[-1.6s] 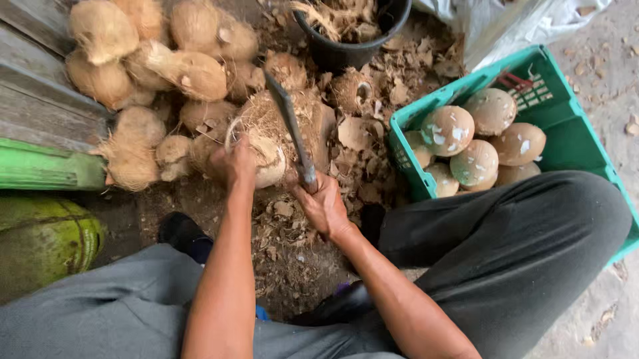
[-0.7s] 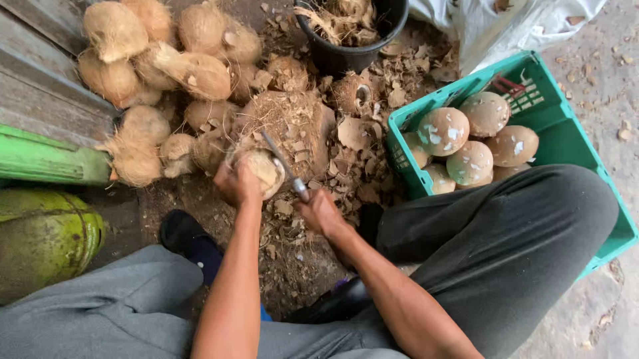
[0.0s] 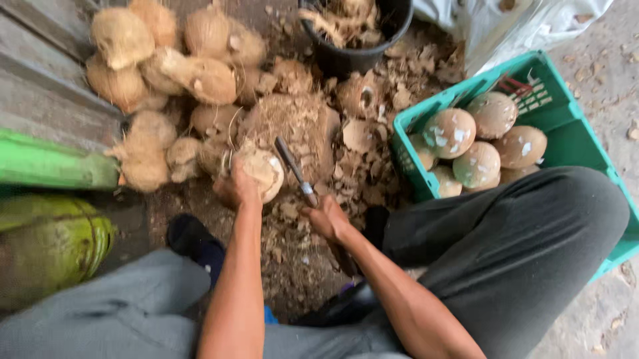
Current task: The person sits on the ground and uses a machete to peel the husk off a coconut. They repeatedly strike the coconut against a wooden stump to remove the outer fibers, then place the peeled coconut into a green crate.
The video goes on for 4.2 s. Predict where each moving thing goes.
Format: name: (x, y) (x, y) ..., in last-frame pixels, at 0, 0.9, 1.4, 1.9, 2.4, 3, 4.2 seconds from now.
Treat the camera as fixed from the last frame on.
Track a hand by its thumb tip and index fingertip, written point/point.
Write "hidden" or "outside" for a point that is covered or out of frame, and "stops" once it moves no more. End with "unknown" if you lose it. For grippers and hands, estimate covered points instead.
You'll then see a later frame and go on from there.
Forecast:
machete: (299, 176) (291, 180) (298, 174) (307, 168) (297, 179) (300, 181) (321, 137)
left hand: (233, 149)/(244, 151) (225, 153)/(237, 149) (246, 151)/(245, 159) (253, 153)/(252, 163) (246, 152)/(251, 163) (224, 160)/(228, 174) (236, 145)/(241, 151)
right hand: (301, 209)/(313, 220) (300, 209)/(313, 209) (298, 209)/(313, 220) (302, 200)/(304, 204) (299, 211)/(308, 218) (300, 211)/(309, 221) (318, 182)/(327, 186)

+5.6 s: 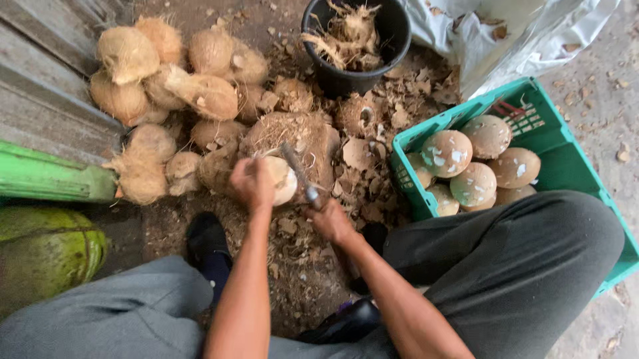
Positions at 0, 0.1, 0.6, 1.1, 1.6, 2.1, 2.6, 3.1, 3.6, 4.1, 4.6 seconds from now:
partly peeled coconut: (274, 181) (270, 182) (262, 184) (267, 182) (269, 180) (266, 183) (269, 185) (266, 187) (267, 186) (255, 185) (239, 191)
machete: (304, 178) (306, 180) (297, 182) (298, 178) (293, 180) (313, 164) (309, 168) (294, 186) (301, 170) (303, 185) (297, 195)
left hand: (259, 160)/(260, 167) (256, 158)/(254, 159) (248, 168)/(246, 165) (246, 160)/(249, 166) (250, 161)/(253, 167) (250, 164)/(252, 170) (253, 170)/(251, 169) (248, 173)/(248, 171) (255, 173)/(248, 170) (245, 174)/(226, 177) (228, 177)/(220, 178)
right hand: (305, 214)/(306, 219) (301, 207)/(313, 217) (297, 216)/(312, 231) (300, 214)/(301, 220) (299, 213)/(299, 218) (305, 199)/(321, 213) (303, 206)/(319, 221) (297, 221)/(316, 228) (300, 211)/(305, 218) (305, 218)/(318, 224) (312, 228)/(323, 233)

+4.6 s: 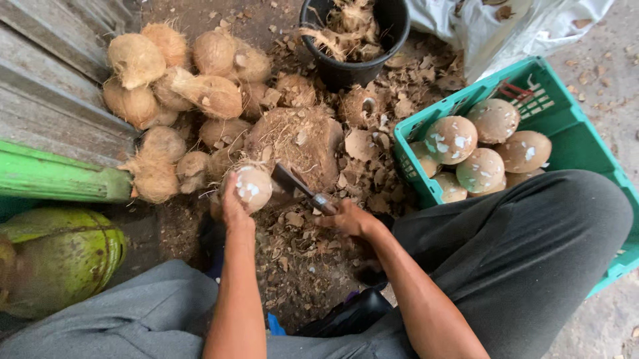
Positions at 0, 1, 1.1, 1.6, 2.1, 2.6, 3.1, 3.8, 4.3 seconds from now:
partly peeled coconut: (249, 187) (276, 182) (277, 180) (278, 180) (280, 179) (277, 182) (279, 181) (272, 182) (272, 184)
machete: (305, 189) (310, 163) (305, 177) (304, 177) (298, 170) (319, 163) (312, 167) (303, 176) (306, 186)
left hand: (236, 175)/(230, 176) (245, 159)/(261, 170) (250, 161)/(256, 171) (255, 161)/(265, 167) (262, 162)/(264, 168) (256, 158)/(261, 166) (260, 159)/(256, 165) (255, 168)/(257, 171) (255, 166)/(252, 164)
right hand: (320, 222)/(332, 226) (309, 198)/(314, 206) (304, 201)/(309, 210) (312, 208)/(315, 213) (308, 202)/(315, 210) (318, 198)/(327, 206) (312, 204)/(317, 208) (306, 209)/(314, 215) (313, 210)/(311, 211)

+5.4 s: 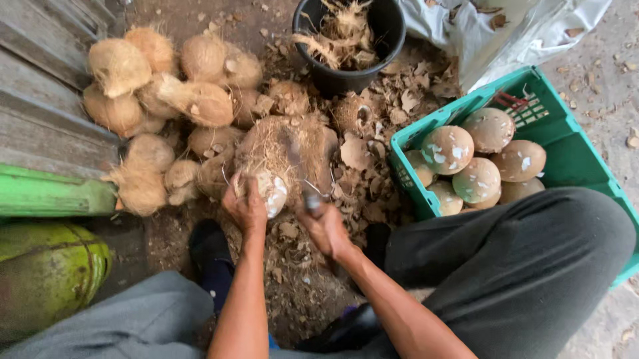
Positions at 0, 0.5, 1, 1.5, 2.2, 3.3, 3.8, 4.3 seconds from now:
machete: (304, 178) (307, 180) (312, 169) (294, 190) (298, 194) (296, 191) (309, 172) (325, 169)
left hand: (249, 175)/(242, 168) (250, 176)/(242, 171) (243, 173)/(249, 178) (243, 177)/(247, 189) (241, 176)/(246, 178) (257, 181)/(232, 197) (252, 164)/(252, 175) (253, 161)/(256, 176)
right hand: (302, 214)/(309, 225) (300, 218)/(303, 227) (308, 208)/(317, 217) (299, 224)/(307, 234) (304, 225)/(314, 227) (304, 223)/(308, 226) (307, 203)/(317, 208) (308, 205)/(314, 218)

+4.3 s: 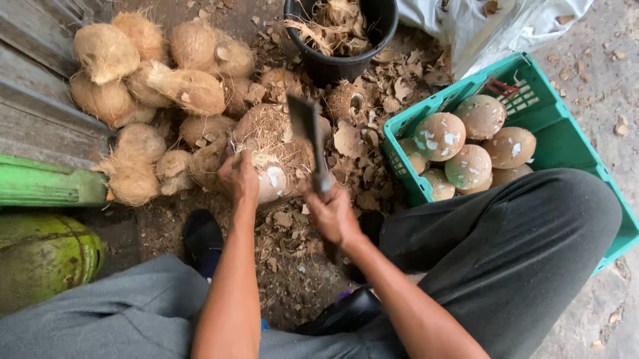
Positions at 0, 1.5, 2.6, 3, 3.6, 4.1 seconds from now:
partly peeled coconut: (264, 177) (260, 185) (253, 175) (246, 176) (257, 181) (264, 182)
machete: (318, 158) (299, 189) (287, 178) (284, 176) (292, 170) (292, 178)
left hand: (247, 152)/(250, 167) (235, 169)/(244, 176) (245, 154)/(228, 160) (256, 162)/(234, 154) (235, 156)/(242, 166) (246, 160)/(251, 168)
right hand: (302, 194)/(309, 207) (302, 221)/(301, 222) (289, 208)/(294, 213) (284, 200)/(292, 190) (295, 198)/(301, 203) (304, 201)/(300, 207)

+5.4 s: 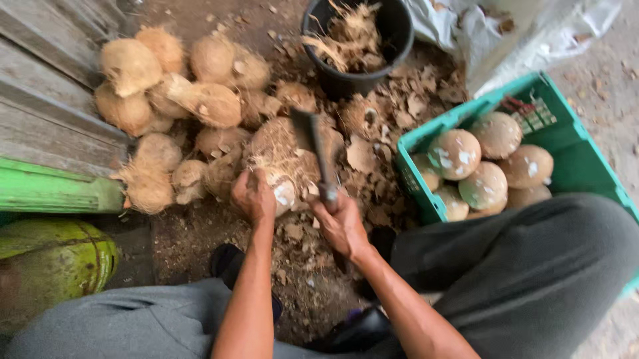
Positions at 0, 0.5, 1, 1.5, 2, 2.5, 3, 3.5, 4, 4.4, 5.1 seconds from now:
machete: (323, 170) (318, 182) (325, 171) (305, 175) (311, 186) (297, 200) (306, 186) (299, 188) (307, 173) (305, 182) (307, 186)
left hand: (259, 168)/(262, 176) (257, 169)/(259, 181) (250, 173)/(256, 182) (252, 173)/(258, 181) (252, 173)/(235, 181) (238, 177)/(244, 194) (245, 168)/(257, 176) (244, 171)/(257, 179) (244, 167)/(251, 174) (247, 171)/(253, 177) (246, 164)/(249, 173)
right hand: (315, 205)/(318, 214) (312, 215)/(314, 218) (317, 207)/(319, 219) (310, 212)/(316, 226) (311, 218)/(319, 223) (302, 226)/(314, 238) (305, 215)/(308, 225) (299, 220)/(310, 234) (304, 216)/(298, 220) (308, 217)/(312, 225) (306, 216)/(316, 221)

